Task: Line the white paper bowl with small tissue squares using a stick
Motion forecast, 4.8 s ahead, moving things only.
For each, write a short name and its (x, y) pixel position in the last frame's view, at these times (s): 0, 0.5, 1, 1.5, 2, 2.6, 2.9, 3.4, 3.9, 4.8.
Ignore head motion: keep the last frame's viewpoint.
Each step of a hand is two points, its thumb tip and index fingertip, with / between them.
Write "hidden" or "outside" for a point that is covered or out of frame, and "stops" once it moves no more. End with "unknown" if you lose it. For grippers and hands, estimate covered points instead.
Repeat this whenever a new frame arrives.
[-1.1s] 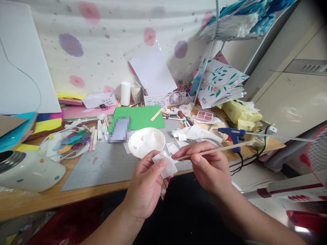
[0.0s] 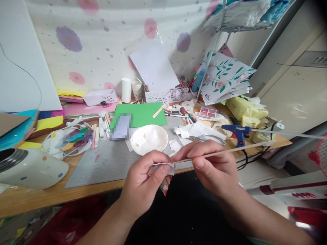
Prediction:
long wooden stick: (223, 152) (236, 161) (226, 160) (233, 166) (236, 171) (240, 171) (237, 171) (237, 174) (230, 165) (230, 170)
small white tissue square: (166, 167) (170, 176) (175, 179) (173, 177) (170, 178) (172, 170) (172, 172) (171, 172) stops
left hand: (168, 163)/(172, 167) (174, 172)/(175, 177) (178, 175)/(177, 181) (179, 174)/(173, 178) (172, 175)/(163, 172) (169, 177)/(168, 185) (168, 171)/(169, 183) (167, 169)/(169, 184) (168, 166)/(169, 179) (169, 169)/(167, 181)
right hand: (193, 161)/(191, 157) (201, 172)/(200, 170) (195, 172)/(191, 169) (189, 177)/(188, 178) (190, 184)/(188, 187) (189, 177)/(188, 180) (186, 177)/(184, 180) (185, 179)/(182, 181) (185, 174)/(183, 176) (184, 177)/(180, 181)

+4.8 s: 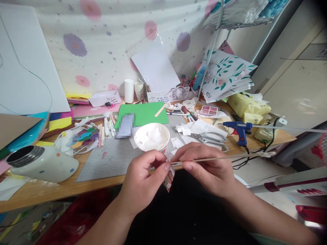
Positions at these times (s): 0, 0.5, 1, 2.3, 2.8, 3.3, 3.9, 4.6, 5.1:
long wooden stick: (224, 159) (217, 155) (209, 150) (183, 125) (185, 142) (186, 126) (181, 129) (181, 129) (185, 141)
small white tissue square: (170, 162) (168, 162) (166, 160) (131, 139) (145, 153) (148, 139) (138, 143) (144, 144) (148, 156)
left hand: (170, 162)/(168, 172) (167, 161)/(168, 171) (163, 159)/(165, 167) (124, 140)/(126, 142) (143, 151)/(146, 157) (133, 145)/(136, 149) (133, 146)/(137, 152) (137, 143)/(140, 150) (146, 154)/(146, 158)
right hand: (182, 166)/(179, 169) (182, 165)/(180, 166) (179, 160)/(176, 162) (163, 129)/(161, 131) (156, 150)/(154, 152) (166, 130)/(165, 131) (162, 134)/(161, 135) (159, 135)/(156, 136) (161, 151)/(157, 150)

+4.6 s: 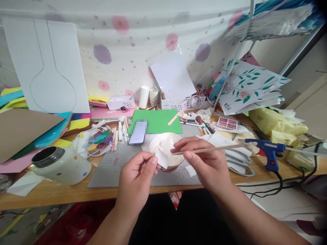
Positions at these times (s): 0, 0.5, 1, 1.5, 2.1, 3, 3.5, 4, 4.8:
long wooden stick: (212, 150) (228, 173) (229, 163) (240, 177) (233, 169) (228, 147) (240, 138) (208, 153) (207, 152)
small white tissue square: (162, 159) (173, 178) (177, 176) (178, 188) (174, 171) (162, 156) hidden hidden hidden
left hand: (155, 156)/(158, 164) (167, 173)/(167, 178) (171, 169)/(174, 170) (172, 175)/(173, 176) (162, 167)/(160, 174) (154, 159)/(156, 167) (150, 150)/(151, 149) (163, 169)/(169, 168) (166, 176)/(175, 177)
right hand: (183, 152)/(181, 154) (194, 178)/(193, 180) (198, 168)/(197, 167) (196, 182)/(198, 185) (191, 168)/(190, 171) (197, 145)/(195, 146) (213, 135)/(211, 139) (198, 160)/(198, 165) (194, 155)/(194, 156)

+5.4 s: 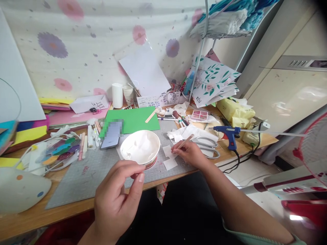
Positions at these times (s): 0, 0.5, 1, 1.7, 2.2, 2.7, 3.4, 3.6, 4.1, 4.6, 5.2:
long wooden stick: (184, 143) (182, 146) (182, 147) (192, 151) (178, 153) (186, 159) (188, 161) (188, 160) (194, 167) (187, 161) (193, 169)
small white tissue square: (170, 152) (170, 152) (170, 152) (160, 163) (151, 166) (143, 171) (143, 172) (143, 171) (145, 173) (146, 171) (144, 175)
left hand: (138, 172)/(145, 170) (137, 179)/(145, 176) (138, 176)/(145, 173) (160, 177)/(163, 179) (149, 172)/(141, 164) (140, 173)/(139, 174) (141, 174)/(139, 176) (142, 172)/(140, 176) (138, 186)/(139, 185) (142, 174)/(141, 177) (141, 184)/(141, 184)
right hand: (174, 150)/(172, 153) (173, 153)/(172, 156) (173, 154)/(172, 156) (177, 156)/(178, 159) (165, 157)/(166, 162) (172, 164)/(171, 168) (167, 171)/(166, 173) (168, 169)/(166, 172) (162, 177)/(160, 180) (160, 171)/(158, 171) (162, 181)/(160, 183)

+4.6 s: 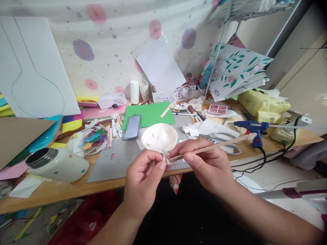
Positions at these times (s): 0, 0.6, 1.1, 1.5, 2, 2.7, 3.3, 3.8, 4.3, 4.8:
long wooden stick: (212, 148) (219, 154) (213, 149) (217, 154) (214, 152) (214, 152) (213, 152) stops
left hand: (164, 160)/(164, 162) (166, 166)/(164, 167) (166, 163)/(166, 164) (164, 168)/(167, 169) (163, 167)/(167, 168) (162, 166)/(166, 168) (162, 166)/(166, 167) (162, 166)/(166, 168) (163, 167)/(166, 168) (162, 167)/(164, 170)
right hand: (184, 156)/(183, 155) (187, 163)/(187, 164) (188, 158)/(186, 157) (186, 163)/(184, 163) (185, 162)/(185, 161) (185, 162)/(185, 162) (183, 161)/(182, 162) (184, 160)/(184, 163) (184, 160)/(181, 163) (185, 162)/(184, 164)

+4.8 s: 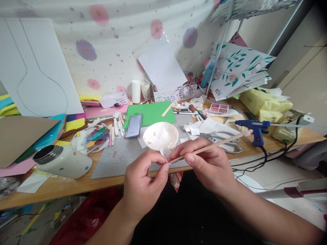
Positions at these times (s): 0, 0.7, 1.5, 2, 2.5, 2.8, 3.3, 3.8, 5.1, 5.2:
long wooden stick: (211, 146) (209, 146) (206, 138) (213, 153) (203, 125) (193, 130) (205, 148) (203, 136) (196, 139) (194, 136)
small white tissue square: (166, 154) (165, 155) (167, 149) (163, 152) (158, 147) (156, 141) (158, 152) (162, 149) (161, 147) (160, 145)
left hand: (163, 163)/(165, 166) (163, 164)/(165, 165) (164, 158)/(168, 158) (161, 159)/(163, 166) (150, 151)/(152, 156) (151, 149)/(154, 154) (156, 161)/(161, 167) (153, 155)/(157, 160) (155, 155)/(161, 153) (155, 154)/(161, 153)
right hand: (186, 157)/(185, 159) (185, 157)/(182, 158) (181, 147)/(180, 147) (177, 158)/(173, 161) (186, 127)/(185, 129) (168, 141)/(166, 138) (174, 157)/(172, 160) (175, 139)/(172, 142) (170, 147)/(168, 149) (171, 143)/(168, 146)

